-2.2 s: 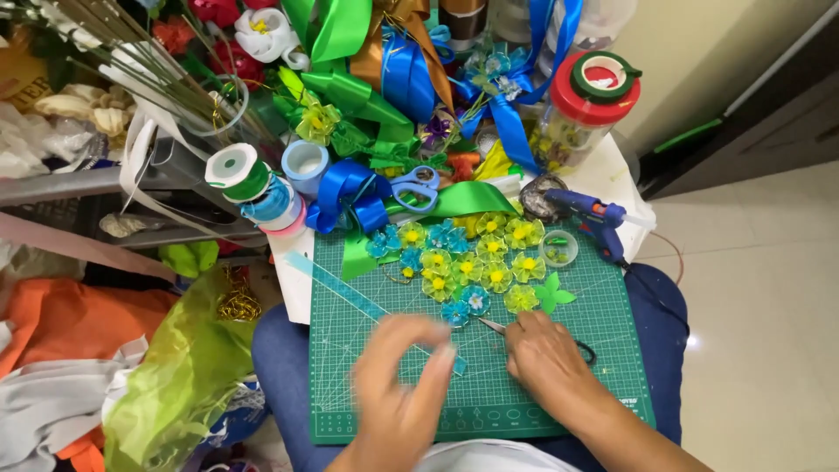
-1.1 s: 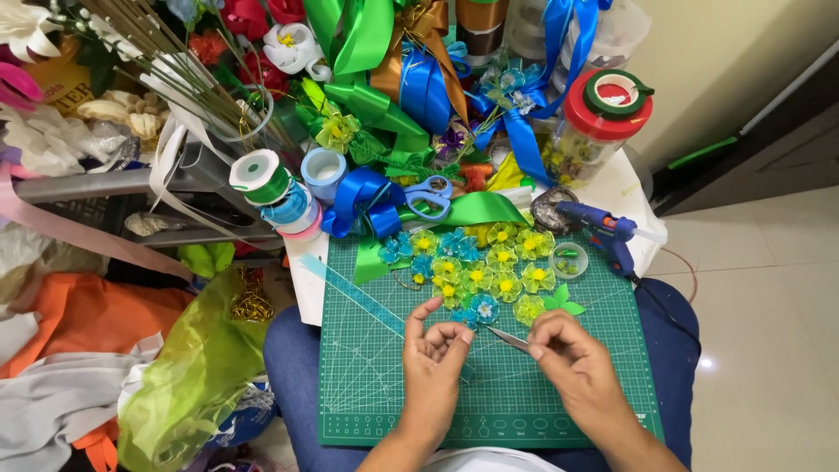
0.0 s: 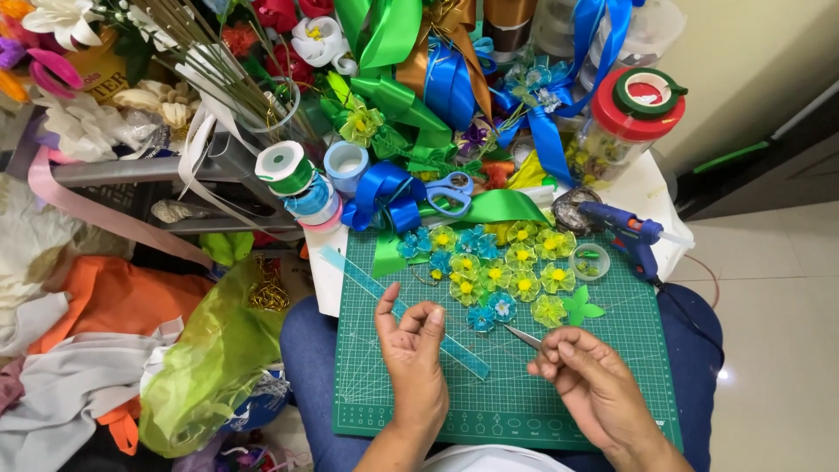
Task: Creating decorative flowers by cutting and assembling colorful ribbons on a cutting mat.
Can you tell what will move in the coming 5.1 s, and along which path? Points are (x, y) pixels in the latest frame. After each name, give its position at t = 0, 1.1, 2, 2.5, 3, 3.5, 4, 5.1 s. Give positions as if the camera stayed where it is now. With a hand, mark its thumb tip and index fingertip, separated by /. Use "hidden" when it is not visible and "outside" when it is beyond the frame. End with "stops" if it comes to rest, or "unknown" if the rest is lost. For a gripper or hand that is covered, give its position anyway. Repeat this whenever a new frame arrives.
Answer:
thin needle with thread: (545, 347) (514, 358) stops
left hand: (441, 317)/(398, 284) (505, 359)/(479, 311) (508, 362)/(481, 315) (504, 366)/(467, 310) (506, 367)/(475, 316) (508, 368)/(473, 313) (502, 364)/(464, 307) (511, 363)/(470, 301)
right hand: (561, 347)/(546, 344) (524, 366)/(513, 360) (523, 363)/(518, 362) (524, 361)/(519, 360) (521, 368)/(515, 363) stops

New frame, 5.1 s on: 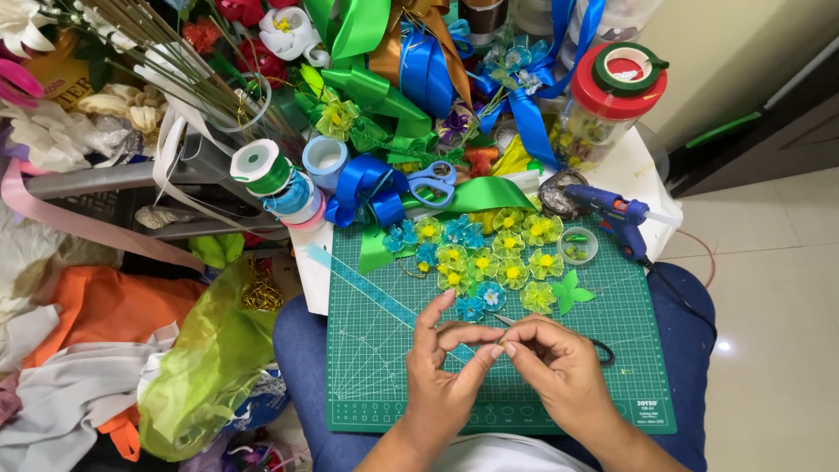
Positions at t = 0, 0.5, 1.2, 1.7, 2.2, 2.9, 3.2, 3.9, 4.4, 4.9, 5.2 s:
thin needle with thread: (502, 344) (501, 342) (502, 341) (499, 333) (531, 320) (584, 339) (594, 336) (605, 339) (618, 343) (618, 345) hidden
left hand: (498, 351)/(454, 291) (485, 342)/(439, 282) (492, 349)/(471, 314) (482, 333)/(430, 279) (446, 306)/(402, 274) (436, 302)/(402, 280) (433, 302)/(400, 279) (429, 302)/(396, 283) (423, 301)/(393, 284) (422, 300)/(393, 286) (422, 312)/(411, 278)
right hand: (508, 350)/(502, 348) (510, 349)/(504, 345) (509, 349)/(504, 345) (509, 341)/(503, 339) (542, 323)/(540, 311) (596, 350)/(605, 346) (609, 341)/(618, 335) (626, 347)/(636, 343) (644, 352)/(652, 348) (652, 349)/(657, 343) (667, 329)/(669, 321)

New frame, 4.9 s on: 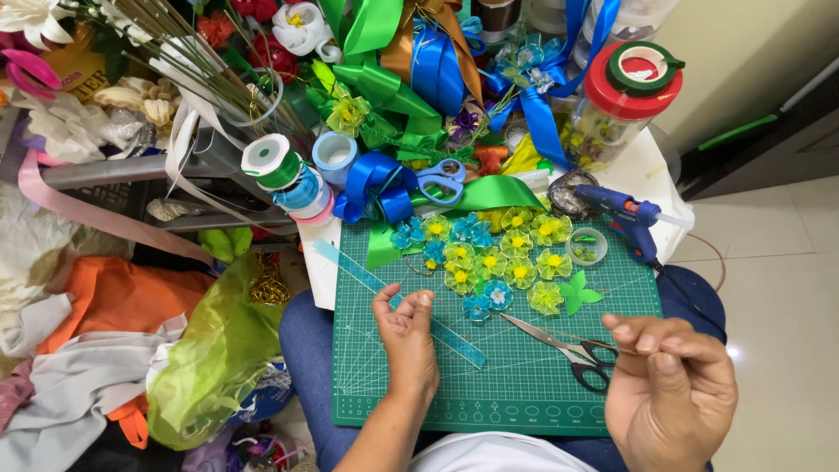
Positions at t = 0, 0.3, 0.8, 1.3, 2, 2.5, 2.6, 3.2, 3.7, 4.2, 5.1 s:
sheer teal ribbon strip: (376, 286) (376, 286) (376, 286) (410, 300) (438, 297) (438, 299) (438, 299) (443, 305) (445, 304) (446, 305) (449, 315)
thin needle with thread: (627, 350) hidden hidden hidden (509, 345) (507, 349) (507, 349) (503, 347) (503, 348) (503, 352) hidden
left hand: (428, 300)/(400, 285) (428, 312)/(419, 277) (428, 368)/(424, 348) (469, 356)/(465, 345) (485, 340)/(475, 325) (486, 343)/(476, 329) (488, 344)/(479, 330) (494, 349)/(488, 336) (493, 348)/(483, 334) (488, 342)/(479, 332) (499, 356)/(501, 347)
right hand: (661, 356)/(667, 350) (677, 336)/(680, 328) (476, 375)/(492, 358) (488, 365)/(486, 356) (518, 369)/(506, 333) (515, 367)/(504, 345) (515, 367)/(504, 345) (515, 364)/(502, 343) (514, 363)/(505, 349) (512, 367)/(500, 356) (512, 361)/(506, 346)

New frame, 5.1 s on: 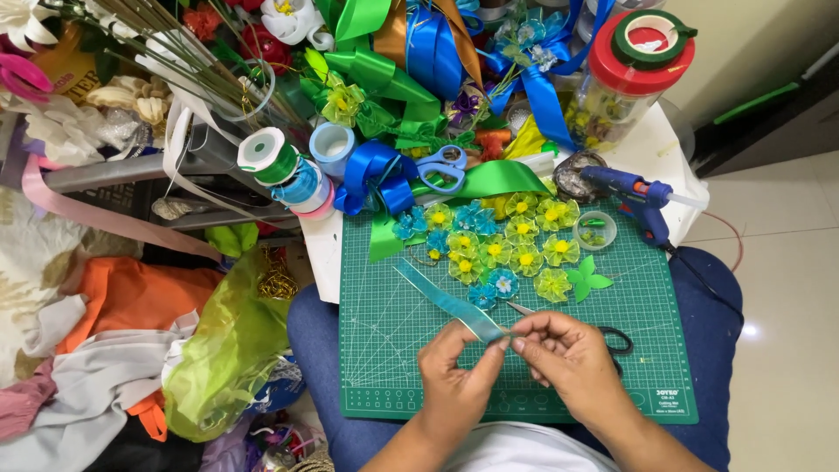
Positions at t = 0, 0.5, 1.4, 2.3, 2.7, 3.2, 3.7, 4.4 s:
sheer teal ribbon strip: (451, 304) (456, 306) (456, 305) (459, 305) (455, 308) (464, 311) stops
left hand: (503, 345)/(504, 336) (489, 330)/(481, 320) (501, 344)/(497, 336) (492, 337)/(488, 321) (489, 338)/(487, 321) (495, 341)/(491, 324) (490, 338)/(484, 323) (491, 338)/(483, 323)

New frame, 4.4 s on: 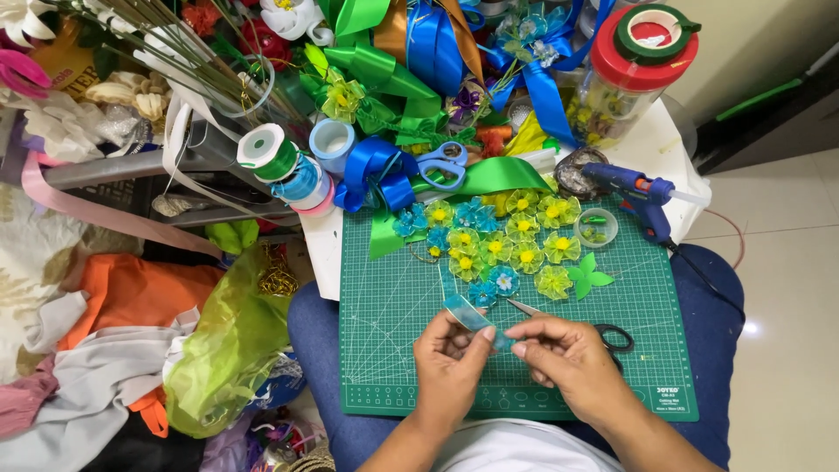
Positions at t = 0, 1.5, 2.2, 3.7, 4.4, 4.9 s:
sheer teal ribbon strip: (464, 311) (471, 310) (468, 312) (468, 307) (479, 307) (477, 284)
left hand: (491, 336)/(483, 320) (494, 336)/(489, 317) (503, 345)/(501, 329) (488, 331)/(482, 327) (507, 339)/(506, 333) (493, 302)/(482, 303)
right hand: (519, 352)/(507, 340) (519, 352)/(509, 340) (519, 346)/(504, 318) (519, 351)/(506, 338) (524, 339)/(519, 328) (520, 321)/(507, 308)

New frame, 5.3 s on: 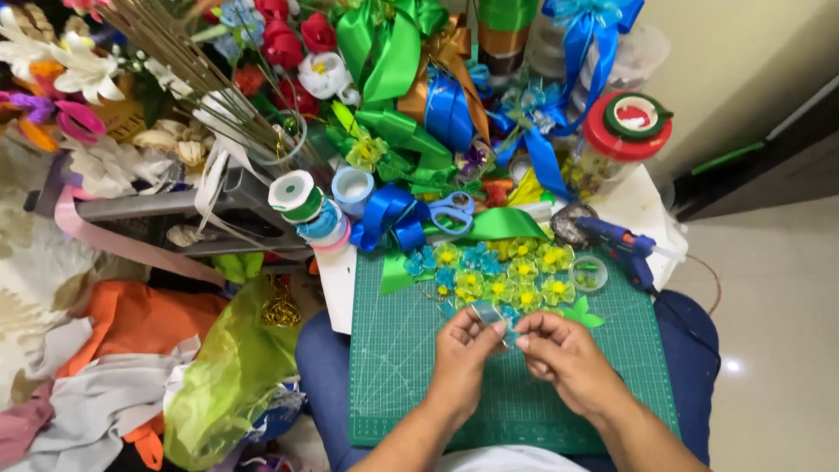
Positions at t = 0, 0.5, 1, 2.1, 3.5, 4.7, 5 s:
sheer teal ribbon strip: (488, 312) (489, 307) (496, 312) (482, 322) (496, 315) (479, 348) (475, 350)
left hand: (500, 329)/(500, 318) (500, 325)/(500, 316) (509, 337)/(507, 330) (501, 344)/(498, 338) (509, 328)/(507, 322) (496, 372)/(490, 371) (488, 373)/(481, 372)
right hand: (523, 344)/(516, 333) (524, 338)/(519, 328) (524, 340)/(515, 322) (519, 360)/(514, 349) (524, 335)/(512, 318) (518, 387)/(515, 376) (512, 388)/(508, 377)

